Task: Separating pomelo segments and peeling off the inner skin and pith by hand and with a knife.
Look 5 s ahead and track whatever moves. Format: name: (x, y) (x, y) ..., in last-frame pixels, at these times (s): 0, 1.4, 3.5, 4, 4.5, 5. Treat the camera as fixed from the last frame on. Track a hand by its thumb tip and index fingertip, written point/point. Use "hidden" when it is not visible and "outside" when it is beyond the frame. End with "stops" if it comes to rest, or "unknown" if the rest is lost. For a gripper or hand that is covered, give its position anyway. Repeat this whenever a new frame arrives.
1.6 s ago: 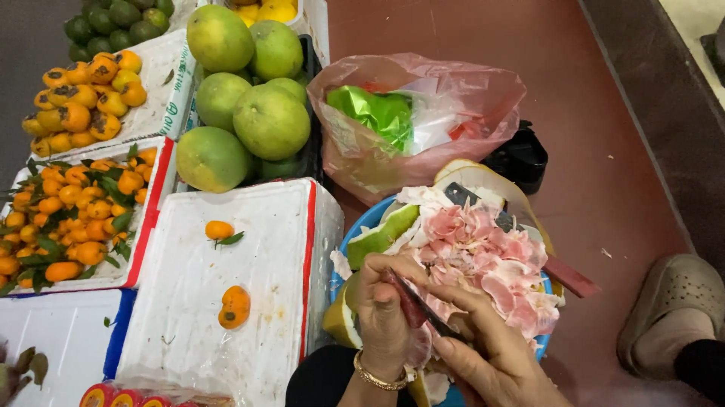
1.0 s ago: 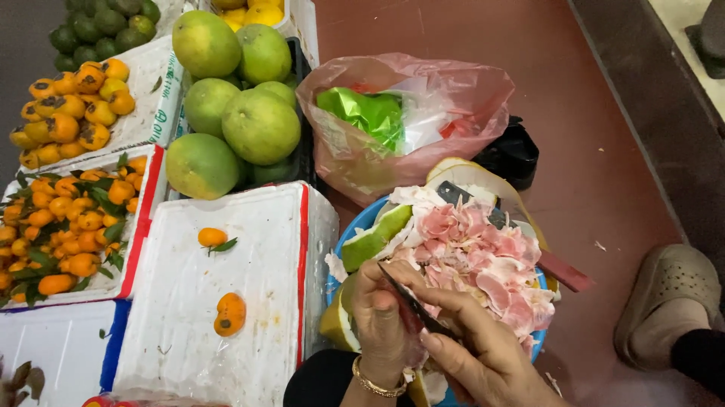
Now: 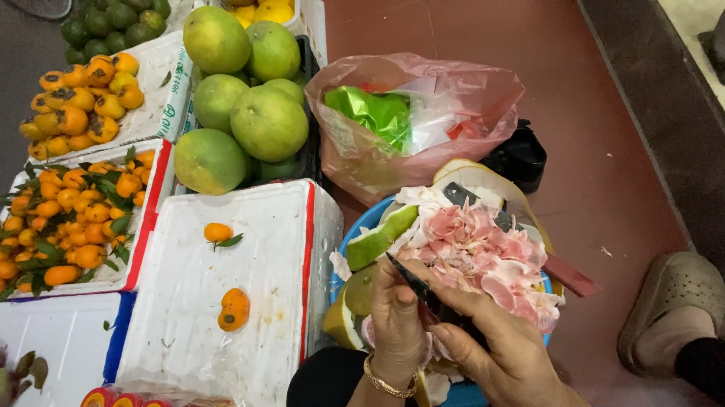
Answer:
small dark-bladed knife: (436, 303) (455, 313) stops
pink pomelo segment: (424, 314) hidden outside outside outside hidden
left hand: (404, 295)/(422, 278) (401, 222)/(407, 236) unknown
right hand: (442, 336)/(438, 290) (501, 269)/(490, 253) outside outside outside outside

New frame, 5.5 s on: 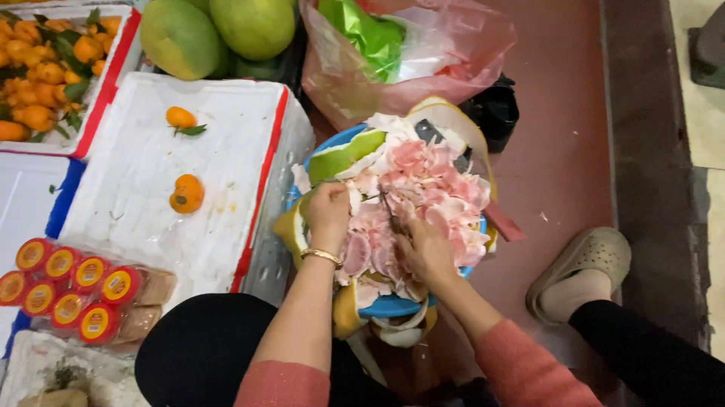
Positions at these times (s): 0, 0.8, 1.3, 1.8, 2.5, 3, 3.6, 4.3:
small dark-bladed knife: (394, 222) (447, 244) (436, 254) (417, 282) (399, 241) (412, 234) (438, 228) (443, 208)
pink pomelo segment: hidden hidden (393, 215) (392, 209) (397, 215) (405, 232) (408, 233) (418, 257)
left hand: (345, 195)/(346, 191) (360, 231)/(356, 215) (381, 197)/(385, 181) (374, 184)/(386, 182) (385, 189)/(397, 189) (400, 197)/(406, 206) (407, 195)/(407, 206) (439, 230)/(442, 238)
right hand: (399, 240)/(406, 228) (442, 220)/(433, 211) (443, 242)/(430, 210) (408, 260)/(406, 224) (412, 261)/(421, 215) (423, 251)/(431, 202) (454, 221)/(445, 193) (451, 192)/(442, 171)

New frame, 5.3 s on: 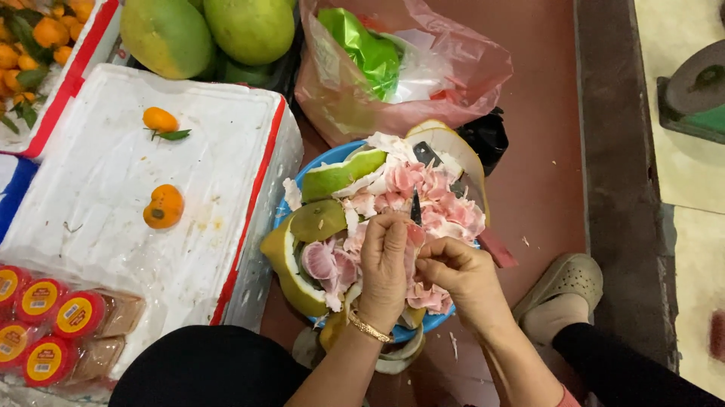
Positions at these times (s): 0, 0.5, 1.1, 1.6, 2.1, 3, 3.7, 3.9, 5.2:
pink pomelo segment: (412, 242) (402, 240) (423, 233) (429, 238) (411, 238) (402, 238) (450, 266) (440, 266) (425, 241)
left hand: (398, 224)/(408, 228) (374, 213)/(398, 223) (438, 238)/(431, 216) (423, 232)/(436, 219) (393, 225)/(408, 206) (371, 211)/(393, 201) (451, 244)/(451, 250) (436, 244)/(441, 248) (420, 236)/(417, 215)
right hand: (418, 265)/(419, 262) (413, 258)/(413, 251) (443, 237)/(439, 228) (443, 237)/(442, 246) (426, 257)/(426, 262) (422, 256)/(424, 252) (486, 259)/(496, 271) (488, 228)/(498, 237) (449, 233)/(450, 217)

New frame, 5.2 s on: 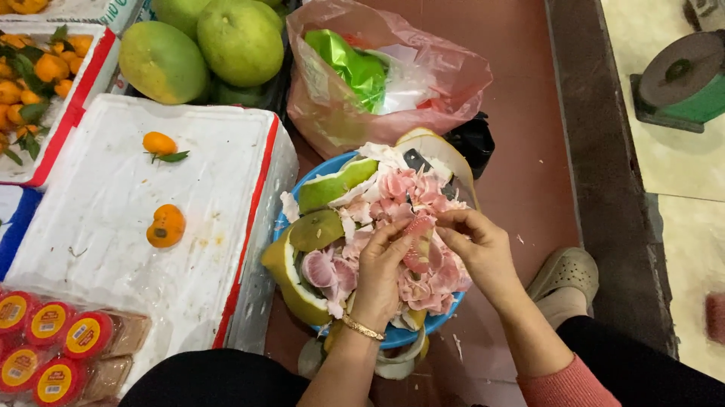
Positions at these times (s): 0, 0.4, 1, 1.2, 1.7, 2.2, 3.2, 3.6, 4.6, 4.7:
pink pomelo segment: (418, 242) (421, 242) (425, 242) (425, 241) (424, 252) (426, 252) (397, 245) (402, 248) (398, 234) (402, 234)
left hand: (413, 237)/(409, 217) (421, 240)/(414, 219) (423, 247)/(420, 229) (424, 248)/(421, 229) (410, 245)/(421, 229) (419, 244)/(431, 233) (382, 221)/(394, 217) (400, 223)/(395, 223) (379, 220)/(394, 205) (387, 222)/(393, 206)
right hand: (441, 233)/(440, 218) (443, 227)/(439, 226) (451, 230)/(448, 232) (451, 232)/(449, 233) (447, 243)/(444, 248) (444, 244)/(445, 250) (448, 248)/(438, 236) (416, 258)/(421, 250) (394, 245)/(404, 232) (402, 244)/(406, 239)

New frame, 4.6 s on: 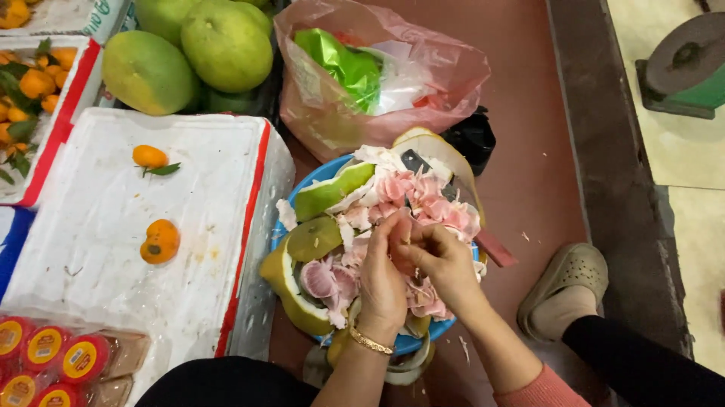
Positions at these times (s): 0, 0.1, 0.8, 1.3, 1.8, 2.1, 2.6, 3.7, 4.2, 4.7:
left hand: (380, 226)/(396, 209) (388, 228)/(394, 211) (383, 228)/(390, 221) (384, 225)/(390, 214) (366, 223)/(388, 212) (367, 224)/(387, 212) (375, 227)/(391, 213) (406, 227)/(413, 230) (400, 225)/(410, 225) (376, 220)/(390, 223)
right hand: (397, 250)/(407, 236) (405, 249)/(409, 243) (413, 251)/(414, 235) (414, 253)/(413, 231) (405, 255)/(410, 232) (408, 256)/(415, 236) (417, 252)/(423, 241) (415, 276)/(420, 271) (414, 276)/(411, 259) (429, 261)/(424, 249)

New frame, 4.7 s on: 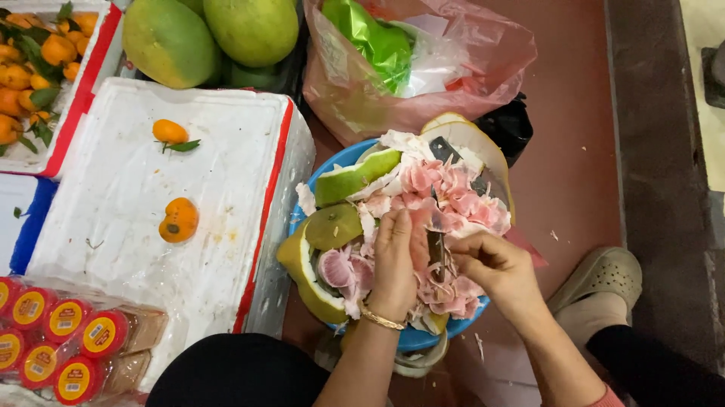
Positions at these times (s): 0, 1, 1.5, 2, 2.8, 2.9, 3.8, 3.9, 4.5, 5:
small dark-bladed knife: (437, 246) (442, 241) (453, 256) (468, 270) (476, 293) (478, 288) (444, 299) (442, 298) (465, 301) (473, 314)
pink pomelo segment: (418, 240) (420, 240) (416, 245) (411, 243) (421, 250) (424, 249) (425, 247) (423, 247) (436, 249) (424, 254)
left hand: (400, 214)/(414, 218) (391, 208)/(418, 217) (398, 211)/(413, 205) (392, 208)/(417, 216) (391, 212)/(415, 256) (394, 214)/(417, 251) (398, 221)/(418, 218) (395, 220)/(416, 224) (417, 219)/(425, 236) (408, 219)/(424, 256)
right hand: (453, 260)/(449, 248) (443, 255)/(445, 239) (456, 255)/(459, 226) (479, 281)/(477, 289) (477, 318)/(470, 269) (484, 312)/(476, 262) (454, 323)/(451, 273) (453, 322)/(448, 270) (468, 318)/(455, 270) (473, 338)/(478, 273)

